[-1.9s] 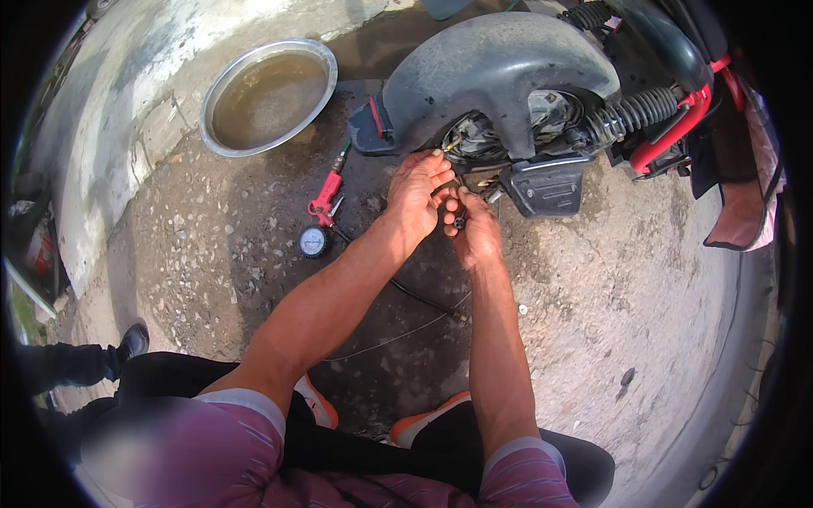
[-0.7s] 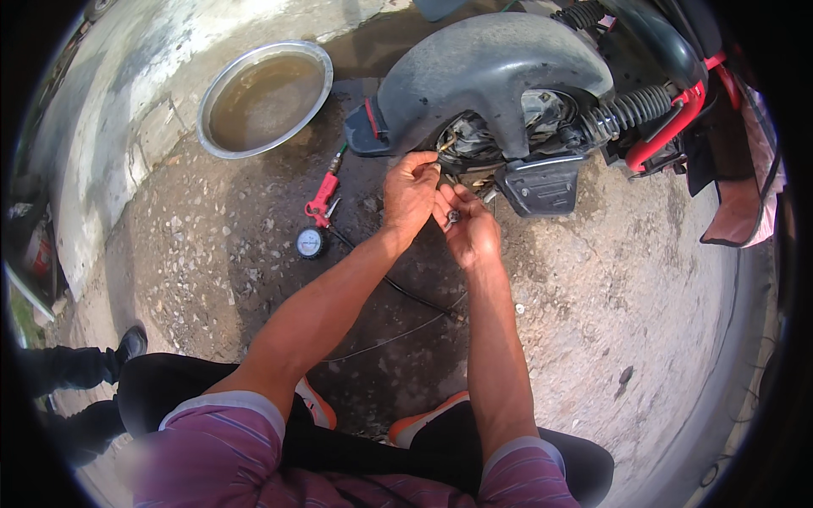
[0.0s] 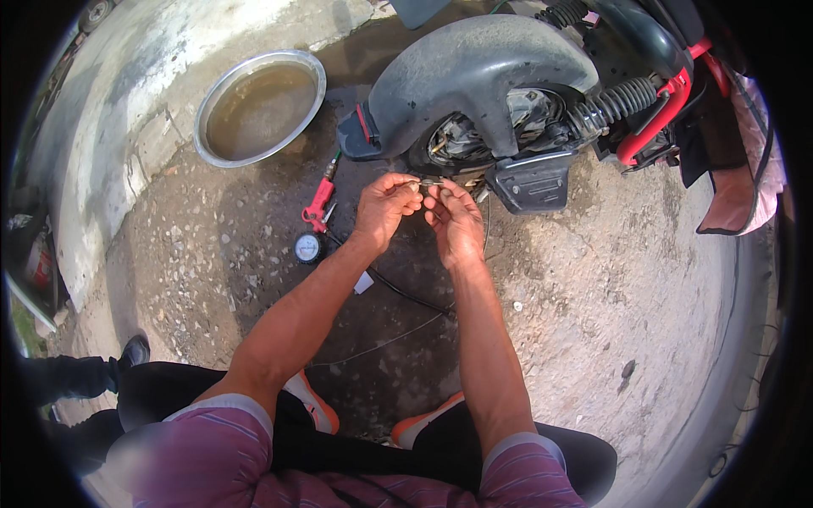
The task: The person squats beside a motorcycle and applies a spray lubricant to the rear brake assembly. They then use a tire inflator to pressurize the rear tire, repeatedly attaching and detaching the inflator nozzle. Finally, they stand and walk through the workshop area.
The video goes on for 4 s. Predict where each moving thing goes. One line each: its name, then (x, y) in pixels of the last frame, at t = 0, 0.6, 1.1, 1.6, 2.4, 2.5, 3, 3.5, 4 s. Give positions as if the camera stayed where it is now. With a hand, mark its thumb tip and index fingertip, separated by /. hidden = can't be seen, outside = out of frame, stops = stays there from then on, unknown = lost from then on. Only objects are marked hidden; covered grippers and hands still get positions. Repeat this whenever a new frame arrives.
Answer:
small metal valve core tool: (429, 185) (425, 178) (422, 164) stops
left hand: (414, 184)/(418, 183) (419, 181)/(425, 173) (415, 175)/(417, 171) (412, 171)/(411, 164) (405, 167)/(408, 172) stops
right hand: (446, 190)/(444, 182) (430, 189)/(425, 189) (428, 174)/(429, 172) (427, 158)/(425, 160) stops

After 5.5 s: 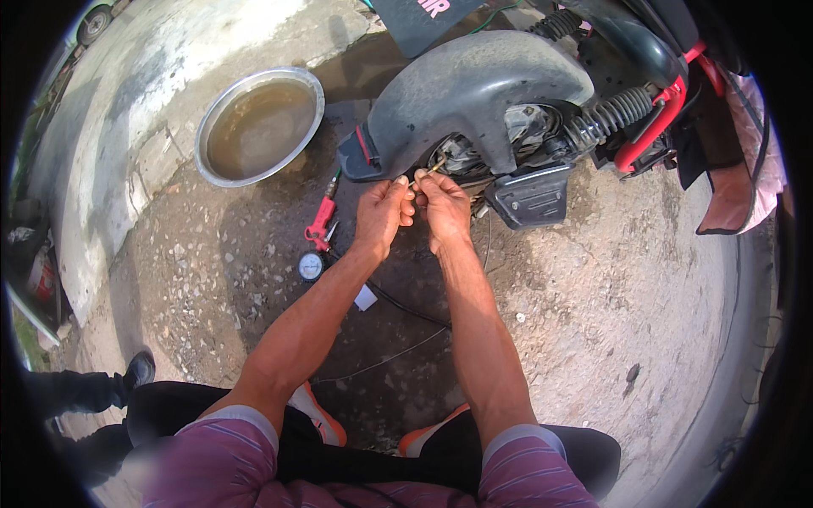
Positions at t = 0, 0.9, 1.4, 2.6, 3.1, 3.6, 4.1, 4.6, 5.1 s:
small metal valve core tool: (412, 183) (416, 185) (418, 183) (419, 181) (417, 181) (420, 177) (420, 177) (424, 176) (427, 176)
left hand: (405, 182)/(409, 194) (411, 186)/(415, 197) (412, 182)/(415, 191) (416, 181)/(417, 189) (412, 183)/(415, 190) (419, 179)/(423, 188) (408, 175)/(425, 196) (419, 177)/(420, 187) (421, 175)/(423, 184)
right hand: (421, 173)/(418, 177) (423, 172)/(421, 181) (427, 170)/(424, 171) (425, 174)/(424, 174) (427, 174)/(424, 170) (429, 171)/(423, 170) (431, 169)/(421, 171) (434, 169)/(425, 170) (438, 164)/(434, 178)

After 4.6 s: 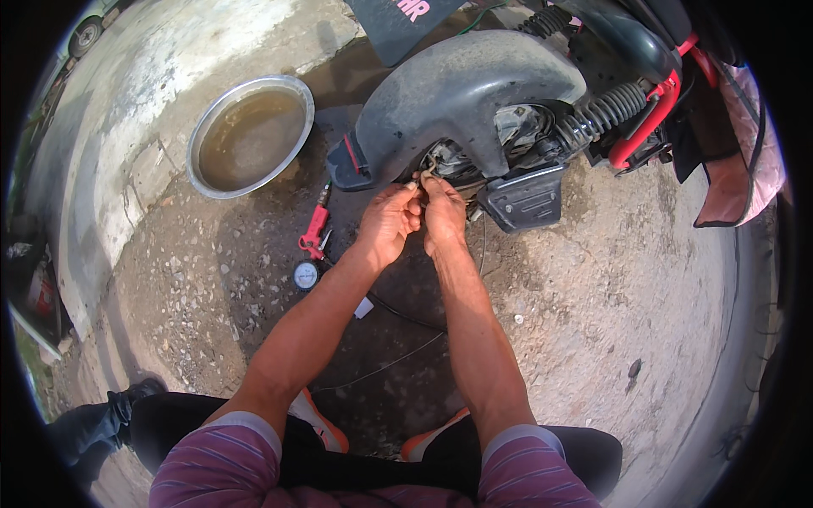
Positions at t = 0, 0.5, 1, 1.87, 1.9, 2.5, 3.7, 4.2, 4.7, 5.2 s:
small metal valve core tool: (415, 182) (419, 182) (417, 181) (418, 184) (417, 184) (417, 181) (420, 177) (423, 175) (400, 196) hidden
left hand: (411, 184)/(412, 193) (412, 181)/(415, 191) (413, 181)/(416, 192) (405, 182)/(417, 198) (405, 182)/(416, 198) (409, 180)/(418, 192) (420, 182)/(417, 188) (420, 181)/(422, 193) (400, 197)/(406, 214) (399, 324)/(396, 316)
right hand: (425, 174)/(416, 176) (429, 169)/(425, 184) (429, 167)/(425, 183) (429, 167)/(425, 178) (429, 167)/(425, 178) (433, 166)/(428, 178) (428, 166)/(420, 175) (432, 164)/(422, 173) (431, 164)/(422, 171) (430, 187)/(421, 194)

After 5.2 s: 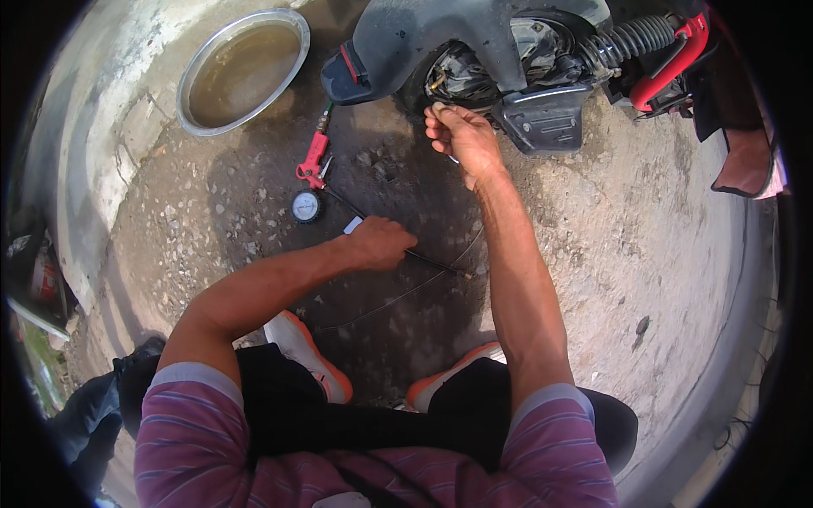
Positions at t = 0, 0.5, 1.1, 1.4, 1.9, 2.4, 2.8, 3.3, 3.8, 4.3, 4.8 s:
red tire inflator with gauge and hose: (311, 169) (310, 170) (301, 162) (300, 171) (300, 167) (303, 160) (299, 155) (306, 167) (309, 166) (315, 165) (317, 165)
left hand: (405, 257)/(401, 249) (416, 256)/(418, 241) (364, 163)/(353, 163) (376, 173)/(365, 174) (373, 167)/(362, 170) (374, 160)/(366, 165) (325, 132)/(319, 148) (321, 148)/(301, 159) (325, 149)/(306, 165) (331, 151)/(311, 162) (331, 157)/(313, 164)
right hand: (438, 105)/(428, 113) (435, 119)/(426, 126) (415, 135)/(413, 155) (426, 113)/(414, 126) (410, 100)/(394, 119) (419, 92)/(401, 111) (425, 91)/(406, 112) (434, 89)/(413, 105) (434, 91)/(415, 105) (447, 74)/(425, 89) (445, 74)/(428, 86)

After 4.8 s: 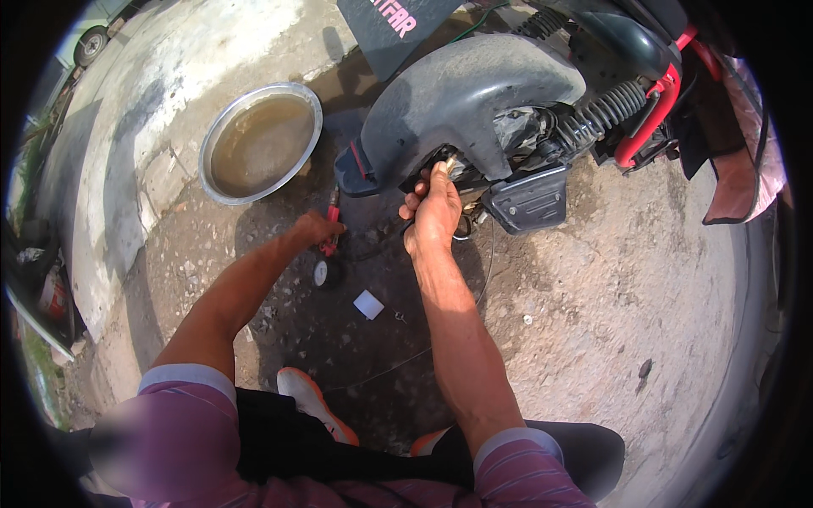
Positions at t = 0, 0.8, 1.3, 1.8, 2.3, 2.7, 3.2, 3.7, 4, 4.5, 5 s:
red tire inflator with gauge and hose: (330, 240) (313, 233) (323, 236) (322, 239) (323, 238) (321, 240) (319, 239) (317, 240) (318, 236) (327, 239) (327, 239)
left hand: (342, 230)/(325, 236) (331, 220)/(318, 227) (422, 198)/(433, 215) (423, 192)/(433, 207) (426, 189)/(431, 203) (426, 188)/(431, 203) (429, 188)/(431, 201) (425, 196)/(426, 208) (340, 205)/(331, 209) (344, 223)/(326, 222) (343, 222)/(326, 219)
right hand: (442, 163)/(427, 175) (449, 148)/(441, 150) (449, 158)/(442, 168) (447, 155)/(440, 164) (445, 159)/(439, 165) (446, 158)/(440, 172) (441, 160)/(440, 174) stops

